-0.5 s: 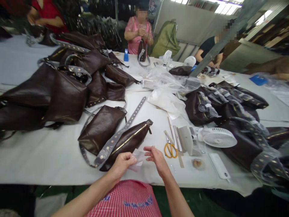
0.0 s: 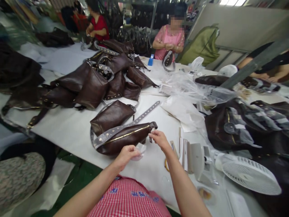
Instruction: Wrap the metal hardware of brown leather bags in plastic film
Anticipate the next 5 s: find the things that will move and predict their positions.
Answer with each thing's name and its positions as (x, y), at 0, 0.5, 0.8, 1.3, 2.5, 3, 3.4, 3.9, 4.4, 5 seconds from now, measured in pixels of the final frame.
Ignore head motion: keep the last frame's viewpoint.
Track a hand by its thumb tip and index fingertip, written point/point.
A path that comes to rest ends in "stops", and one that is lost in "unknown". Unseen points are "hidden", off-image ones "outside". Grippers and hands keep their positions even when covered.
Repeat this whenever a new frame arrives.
brown leather bag with gold zipper and studded strap: (126, 138) (128, 139) (129, 138) (130, 137) (130, 139) (131, 149) (126, 149) (127, 149) (128, 150) (129, 151)
small clear plastic sleeve: (140, 150) (147, 148) (150, 144) (151, 141) (150, 137) (148, 155) (149, 157) (145, 161) stops
left hand: (141, 152)/(137, 154) (150, 150)/(146, 153) (151, 148)/(148, 150) (153, 138)/(151, 141) (150, 129)/(148, 136) (151, 159)/(149, 152) (149, 162)/(146, 154) (139, 165)/(135, 165) (146, 164)/(144, 166) (144, 162)/(143, 165)
right hand: (148, 134)/(150, 136) (149, 135)/(151, 137) (149, 134)/(151, 136) (150, 134)/(153, 137) (156, 136)/(152, 130) (157, 156)/(152, 150) (150, 152)/(151, 155) (150, 151)/(151, 154) (153, 162)/(149, 153) (153, 158)/(152, 160)

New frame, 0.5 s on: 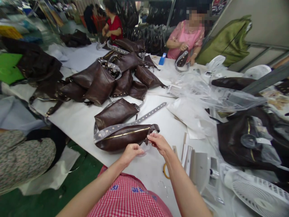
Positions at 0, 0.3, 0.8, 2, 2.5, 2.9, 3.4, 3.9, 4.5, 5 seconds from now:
brown leather bag with gold zipper and studded strap: (125, 137) (126, 136) (127, 135) (127, 138) (127, 147) (122, 147) (123, 147) (123, 148) (124, 149) (126, 149)
small clear plastic sleeve: (144, 148) (147, 146) (148, 143) (148, 138) (143, 156) (143, 158) (138, 162) stops
left hand: (145, 151)/(141, 153) (147, 149)/(144, 151) (151, 140)/(148, 143) (148, 130)/(146, 137) (145, 160)/(144, 153) (143, 163)/(142, 155) (132, 164)/(128, 164) (138, 164)/(136, 166) (137, 162)/(136, 165) (139, 168)/(138, 166)
right hand: (146, 136)/(149, 138) (147, 135)/(149, 137) (148, 135)/(151, 139) (154, 138)/(151, 131) (151, 159)/(148, 152) (145, 153)/(146, 156) (146, 152)/(146, 156) (146, 164)/(144, 154) (147, 160)/(147, 161) (147, 161)/(148, 163)

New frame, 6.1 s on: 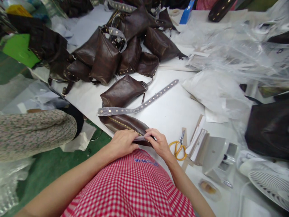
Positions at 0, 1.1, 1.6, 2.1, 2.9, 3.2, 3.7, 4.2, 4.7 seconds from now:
small clear plastic sleeve: (140, 139) (146, 134) (148, 133) (145, 140) (148, 138) (148, 141) (138, 143) (146, 135) (145, 137)
left hand: (139, 144)/(139, 141) (144, 136)/(146, 137) (144, 136)/(145, 139) (151, 139)/(145, 144) (146, 139)/(145, 141) (149, 142)/(148, 146) (147, 142)/(147, 146) (146, 137)/(146, 138) (146, 142)/(147, 136)
right hand: (147, 136)/(145, 139) (150, 136)/(148, 137) (150, 137)/(148, 140) (151, 140)/(148, 144) (149, 142)/(145, 138) (149, 140)/(146, 141) (149, 141)/(146, 140) (149, 144)/(149, 132) (150, 139)/(146, 137)

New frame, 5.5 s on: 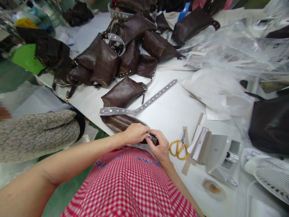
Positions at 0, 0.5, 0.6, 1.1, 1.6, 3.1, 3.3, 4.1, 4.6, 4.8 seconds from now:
small clear plastic sleeve: (147, 135) (152, 135) (150, 134) (149, 134) (148, 133) (154, 132) (151, 133) (137, 140) (137, 140) (139, 136)
right hand: (149, 137)/(148, 134) (154, 135)/(151, 136) (154, 136)/(151, 137) (149, 138)/(150, 132) (151, 137)/(148, 137) (150, 133)/(149, 131) (149, 134)/(149, 129) (149, 139)/(144, 138) (158, 140)/(156, 135) (221, 161)/(216, 155)

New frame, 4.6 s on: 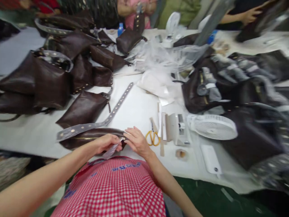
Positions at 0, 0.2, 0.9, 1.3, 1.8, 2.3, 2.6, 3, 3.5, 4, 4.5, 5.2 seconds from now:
brown leather bag with gold zipper and studded strap: (93, 137) (94, 137) (91, 137) (90, 138) (95, 141) (94, 141) (94, 141) (93, 142) (90, 142) (93, 141) (96, 140) (96, 146)
small clear plastic sleeve: (112, 149) (113, 145) (111, 146) (111, 144) (119, 142) (121, 142) (121, 142) (121, 142) (115, 145) (120, 139) (123, 139) (114, 153)
strip of clear tape: hidden hidden (184, 135) (182, 147) (187, 148) (122, 141) (123, 140) (123, 140) (121, 141) (122, 138) hidden hidden
left hand: (123, 142)/(122, 144) (123, 138)/(121, 141) (122, 139)/(119, 141) (122, 138)/(120, 140) (121, 139)/(120, 144) (119, 143)/(122, 145) (120, 143)/(122, 145) (118, 141)/(121, 144) (117, 142)/(118, 143) (118, 140)/(119, 134) (120, 142)/(121, 132) (114, 156)/(114, 144)
right hand: (130, 140)/(127, 136) (176, 134)/(173, 131) (185, 133)/(188, 139) (191, 149)/(191, 153) (186, 147)/(186, 151) (122, 141)/(124, 146) (124, 141)/(125, 146) (124, 142)/(124, 146) (124, 143)/(127, 139) (124, 139)/(126, 139) (127, 139)/(128, 140) (117, 144)/(113, 154)

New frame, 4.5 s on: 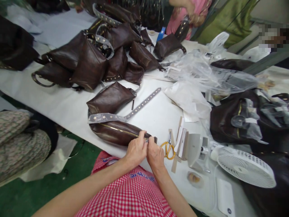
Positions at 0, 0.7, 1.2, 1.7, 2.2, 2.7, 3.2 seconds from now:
brown leather bag with gold zipper and studded strap: (119, 133) (120, 138) (118, 142) (118, 142) (118, 141) (116, 137) (122, 140)
small clear plastic sleeve: (145, 140) (137, 152) (133, 160) (133, 161) (133, 161) (132, 156) (138, 156)
left hand: (144, 143)/(147, 133) (136, 156)/(138, 143) (131, 165)/(136, 151) (132, 164)/(134, 158) (132, 164)/(134, 159) (134, 157)/(135, 161) (136, 156)/(137, 160)
right hand: (148, 142)/(148, 144) (142, 145)/(136, 153) (136, 158)/(135, 162) (135, 153)/(134, 160) (133, 156)/(133, 158) (136, 156)/(138, 157) (147, 154)/(144, 156)

